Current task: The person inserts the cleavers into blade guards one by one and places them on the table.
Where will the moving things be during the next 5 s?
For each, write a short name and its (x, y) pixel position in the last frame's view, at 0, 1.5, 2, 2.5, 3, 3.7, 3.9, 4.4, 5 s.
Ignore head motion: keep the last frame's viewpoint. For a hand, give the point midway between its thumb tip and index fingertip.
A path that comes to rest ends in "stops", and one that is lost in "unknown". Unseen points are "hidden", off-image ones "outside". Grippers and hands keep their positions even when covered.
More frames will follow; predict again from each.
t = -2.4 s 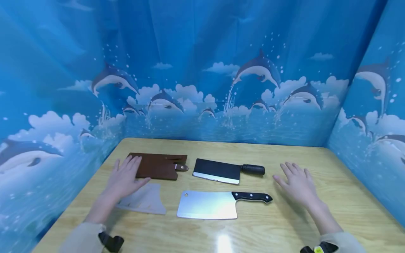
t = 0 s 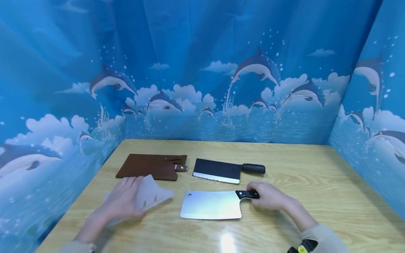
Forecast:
silver cleaver with black handle: (222, 203) (228, 181) (229, 179) (231, 179) (234, 188) (240, 199) (240, 203) (243, 206) (240, 212)
translucent plastic blade guard: (138, 199) (172, 193) (175, 191) (178, 191) (179, 193) (180, 198) (180, 201) (182, 204) (180, 207)
left hand: (143, 193) (176, 191) (180, 189) (182, 188) (183, 191) (186, 199) (187, 201) (189, 205) (192, 207)
right hand: (249, 198) (255, 184) (254, 181) (253, 181) (257, 188) (262, 195) (262, 197) (264, 198) (263, 206)

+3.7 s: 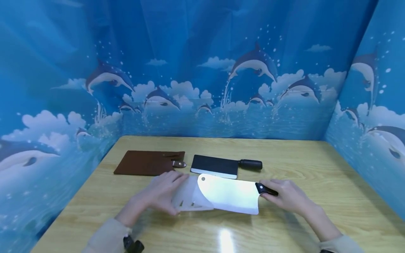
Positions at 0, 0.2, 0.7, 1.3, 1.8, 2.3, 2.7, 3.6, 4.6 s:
silver cleaver with black handle: (237, 194) (238, 198) (240, 201) (237, 207) (241, 211) (240, 216) (230, 212) (224, 208) (219, 205)
translucent plastic blade guard: (178, 193) (178, 196) (180, 200) (178, 202) (178, 206) (180, 208) (185, 206) (187, 204) (195, 203)
left hand: (184, 194) (185, 196) (187, 200) (190, 202) (190, 206) (192, 208) (198, 207) (199, 204) (206, 204)
right hand: (259, 190) (259, 192) (261, 193) (260, 200) (263, 206) (262, 213) (253, 210) (248, 206) (243, 204)

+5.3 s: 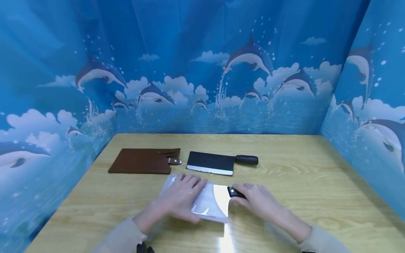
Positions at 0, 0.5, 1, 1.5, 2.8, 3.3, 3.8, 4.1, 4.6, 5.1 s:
silver cleaver with black handle: (209, 198) (200, 193) (197, 195) stops
translucent plastic blade guard: (193, 197) (186, 193) (184, 194) (182, 196) stops
black cleaver: (218, 163) (218, 163) (218, 163) (218, 163) (218, 165) (218, 165) (218, 166) (218, 165) (220, 166) (229, 163)
brown leather blade sheath: (144, 161) (144, 161) (144, 161) (144, 161) (143, 162) (142, 166) (140, 169) (137, 170) (137, 169) (151, 165)
left hand: (204, 199) (196, 195) (194, 196) (192, 197) (155, 161) (156, 165) (153, 168) (150, 169) (151, 165) (166, 164)
right hand: (231, 194) (223, 188) (225, 190) (223, 191) (243, 158) (241, 160) (239, 161) (238, 162) (241, 163) (252, 161)

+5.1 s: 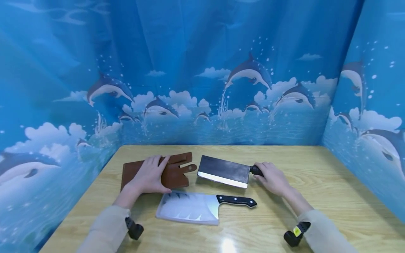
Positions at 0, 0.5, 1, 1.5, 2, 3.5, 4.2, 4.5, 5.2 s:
black cleaver: (232, 172) (232, 173) (225, 178) (221, 180) (216, 180) (214, 178) (214, 177) (214, 175) (217, 174)
brown leather blade sheath: (157, 174) (167, 175) (174, 175) (174, 177) (178, 178) (183, 179) (184, 179) (186, 178) (189, 178)
left hand: (170, 173) (180, 175) (186, 177) (187, 179) (192, 179) (196, 181) (198, 181) (200, 179) (202, 179)
right hand: (254, 171) (256, 169) (249, 170) (246, 171) (238, 172) (231, 171) (233, 169) (231, 165) (228, 165)

